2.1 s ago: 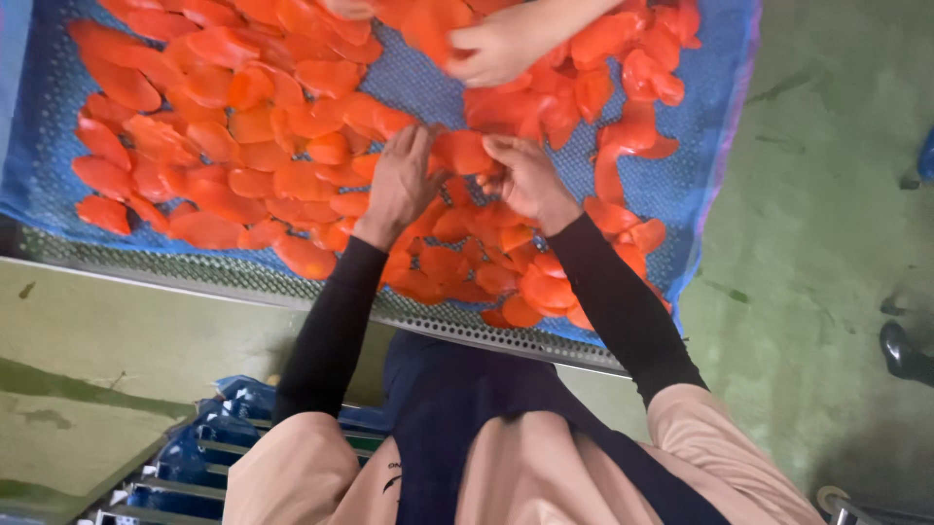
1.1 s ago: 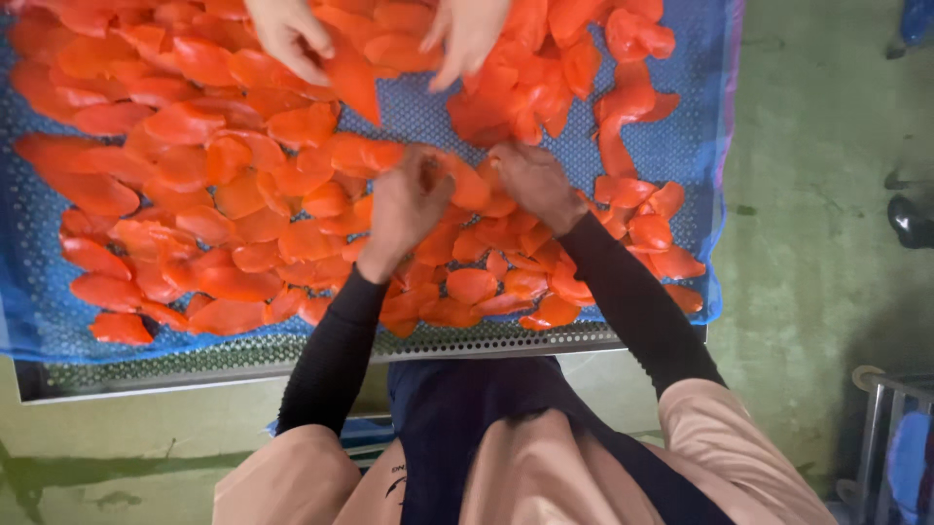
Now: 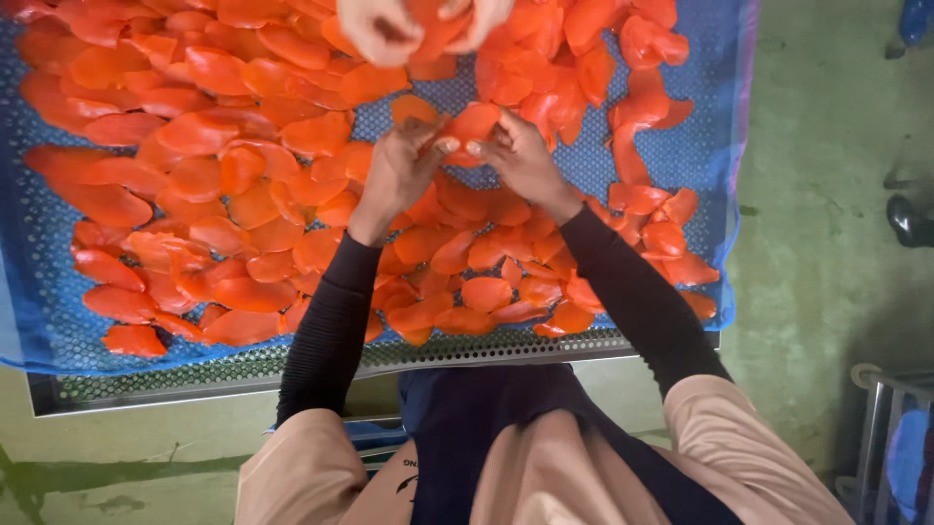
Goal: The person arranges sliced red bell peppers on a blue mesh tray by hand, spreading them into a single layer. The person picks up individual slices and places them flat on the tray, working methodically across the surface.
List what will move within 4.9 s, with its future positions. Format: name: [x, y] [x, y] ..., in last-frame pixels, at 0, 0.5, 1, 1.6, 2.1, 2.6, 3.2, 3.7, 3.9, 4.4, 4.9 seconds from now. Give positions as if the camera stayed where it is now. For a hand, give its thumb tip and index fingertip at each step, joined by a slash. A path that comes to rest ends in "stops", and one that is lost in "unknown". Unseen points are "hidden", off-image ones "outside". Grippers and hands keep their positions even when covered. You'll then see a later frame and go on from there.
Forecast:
red pepper slice: [470, 134] [472, 172] [463, 162] [472, 141] [469, 159] [475, 165] hidden hidden hidden hidden hidden
red pepper slice: hidden hidden hidden hidden hidden hidden hidden hidden hidden [666, 104] [667, 148]
left hand: [457, 145]/[449, 148] [365, 139]/[389, 135] [409, 151]/[408, 137] [478, 198]/[476, 189] [484, 204]/[478, 192] [399, 154]/[374, 144] [511, 139]/[508, 125] [536, 141]/[528, 115] [553, 148]/[563, 136] [666, 139]/[640, 77] [664, 166]/[670, 131]
right hand: [468, 146]/[470, 122] [480, 167]/[479, 149] [476, 163]/[471, 157] [478, 126]/[468, 114] [471, 137]/[457, 136] [554, 167]/[566, 126] [589, 153]/[589, 149] [598, 136]/[599, 124] [586, 100]/[610, 42] [668, 105]/[664, 81] [675, 145]/[683, 133]

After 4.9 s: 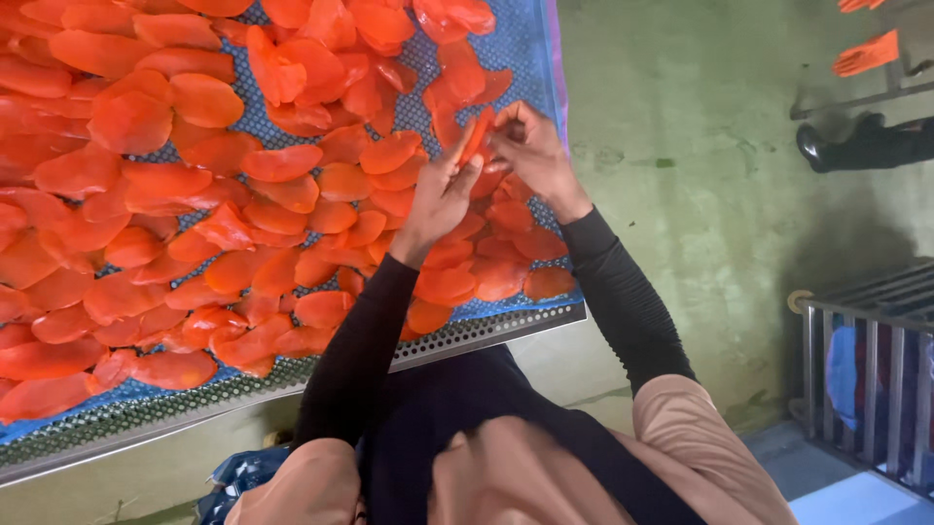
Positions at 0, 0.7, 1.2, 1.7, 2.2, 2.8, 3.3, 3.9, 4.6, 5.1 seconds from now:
red pepper slice: [476, 139] [453, 135] hidden hidden hidden hidden hidden hidden hidden hidden
red pepper slice: [461, 70] [461, 70] [455, 95] [476, 66] [458, 105] [450, 94] [462, 91] [467, 111] [454, 120] [466, 101]
left hand: [473, 159]/[471, 122] [430, 188]/[419, 176] [429, 176]/[426, 177] [453, 83]/[453, 53] [437, 112]/[450, 89] [444, 90]/[434, 85] [455, 93]/[483, 102] [453, 124]/[442, 110] [449, 87]/[448, 78] [474, 115]/[455, 66]
right hand: [486, 134]/[494, 120] [457, 141]/[472, 138] [470, 113]/[465, 81] [483, 51]/[481, 53] [457, 113]/[429, 73] [461, 122]/[451, 89] [480, 91]/[478, 82] [472, 132]/[467, 108] [454, 90]/[459, 92] [481, 73]/[471, 74]

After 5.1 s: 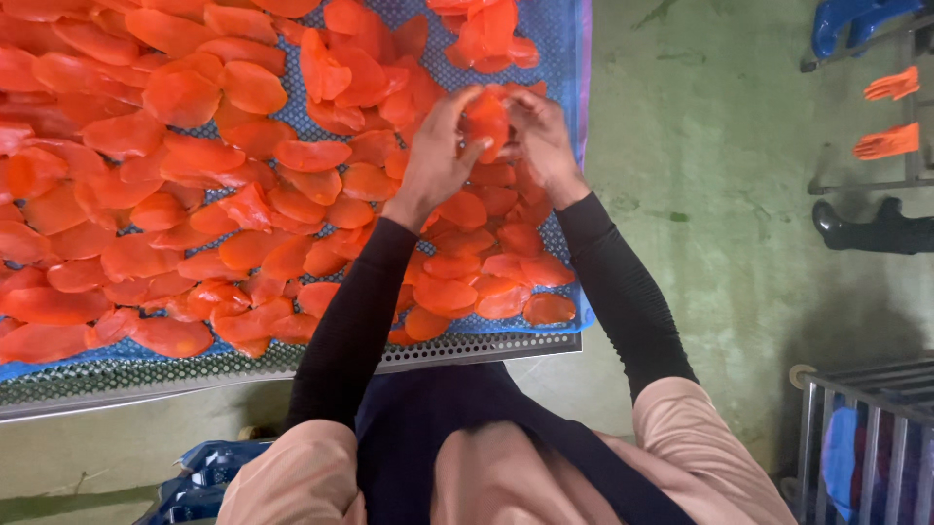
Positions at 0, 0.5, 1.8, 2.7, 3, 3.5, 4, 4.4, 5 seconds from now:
red pepper slice: [486, 122] [545, 61] hidden hidden hidden hidden hidden hidden hidden
red pepper slice: hidden hidden [243, 22] [253, 38] [293, 110] [210, 80] [220, 106] [66, 122] [59, 173]
left hand: [490, 134]/[480, 87] [461, 135]/[459, 119] [248, 41]/[218, 57] [263, 41]/[222, 57] [284, 104]/[292, 86] [210, 93]/[176, 68] [213, 133]/[199, 92] [92, 116]/[81, 122] [91, 208]/[75, 176]
right hand: [503, 99]/[494, 99] [561, 68]/[562, 54] [457, 100]/[460, 99] [428, 86]/[419, 51] [404, 109]/[386, 89] [250, 129]/[251, 71] [205, 146]/[218, 76] [221, 129]/[182, 90] [263, 155]/[221, 147]

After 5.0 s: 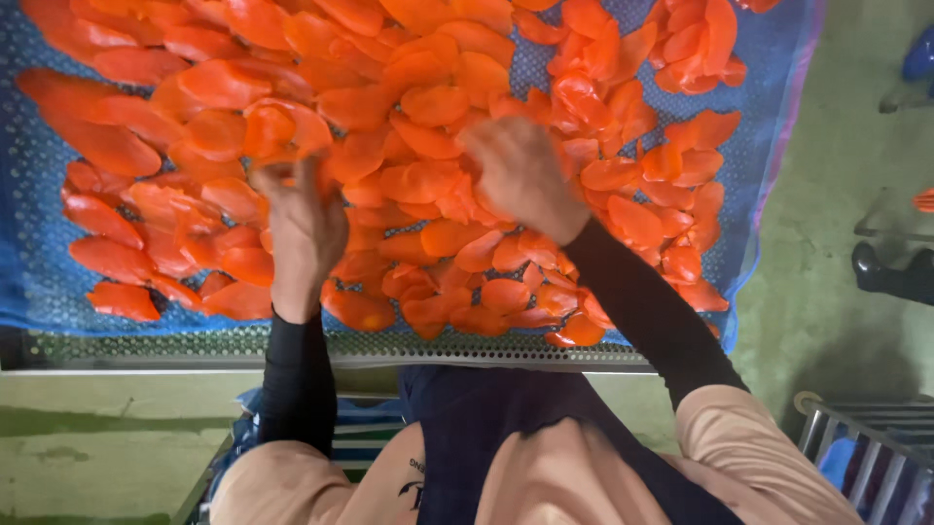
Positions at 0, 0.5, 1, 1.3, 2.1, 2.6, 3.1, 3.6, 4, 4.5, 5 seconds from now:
red pepper slice: hidden hidden hidden hidden hidden hidden hidden [674, 119] [654, 145] hidden hidden
left hand: [332, 186]/[323, 151] [424, 218]/[403, 188] [528, 152]/[546, 133] [531, 112]/[528, 88] [677, 294]/[656, 230] [618, 157]/[629, 145] [613, 112]/[601, 93] [638, 145]/[639, 140] [632, 170]/[592, 170] [561, 98]/[556, 67] [603, 72]/[579, 88]
right hand: [500, 153]/[463, 140] [544, 159]/[539, 124] [588, 138]/[613, 90] [586, 128]/[599, 106] [673, 271]/[665, 259] [737, 227]/[719, 211] [698, 147]/[686, 133] [688, 127]/[695, 105] [677, 153]/[675, 148] [580, 109]/[627, 53] [617, 104]/[642, 106]

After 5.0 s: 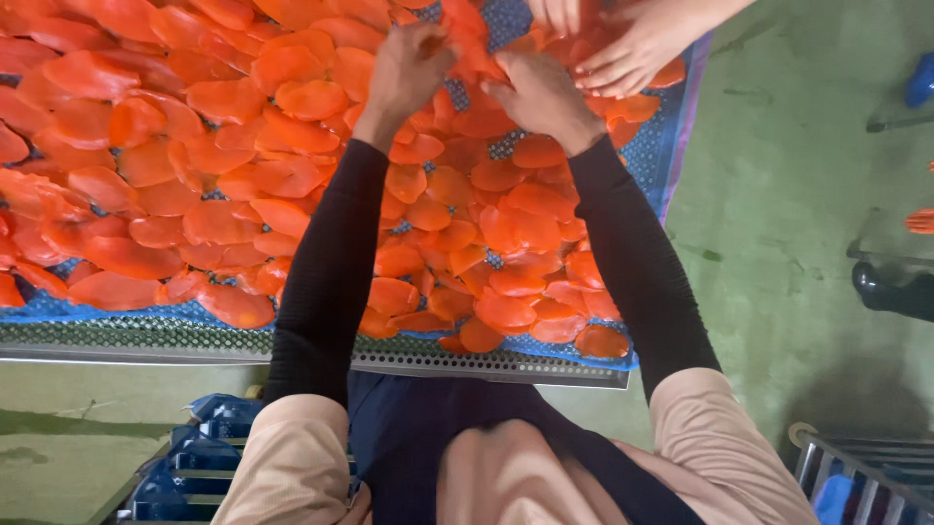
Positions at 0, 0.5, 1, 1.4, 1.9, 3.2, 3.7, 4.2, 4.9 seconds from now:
red pepper slice: hidden hidden hidden hidden hidden [639, 96] [625, 146] [571, 103] hidden
left hand: [456, 45]/[433, 62] [472, 69]/[424, 26] [394, 76]/[396, 72] [419, 85]/[423, 72] [461, 50]/[441, 37] [453, 70]/[443, 17] [454, 50]/[457, 44] [429, 34]/outside [411, 118]/[409, 80]
right hand: [482, 81]/[508, 84] [540, 82]/[541, 90] [567, 126]/[547, 120] [462, 79]/[483, 1] [508, 38]/[507, 20] [659, 79]/[651, 69] [643, 165]/[637, 131] [595, 147]/[571, 97] [539, 101]/[535, 92]

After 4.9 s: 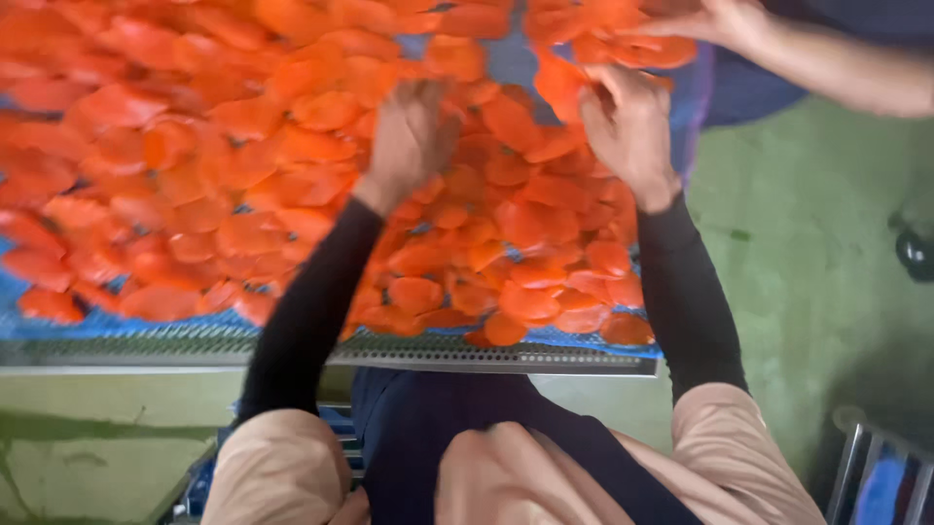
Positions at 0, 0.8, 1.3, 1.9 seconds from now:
red pepper slice: [562, 88] [124, 336] [98, 272] [87, 306]
left hand: [455, 114]/[452, 76] [100, 369]/[114, 360] outside outside
right hand: [587, 88]/[582, 79] [139, 309]/[125, 295] [92, 245]/[88, 240] [91, 303]/[101, 297]

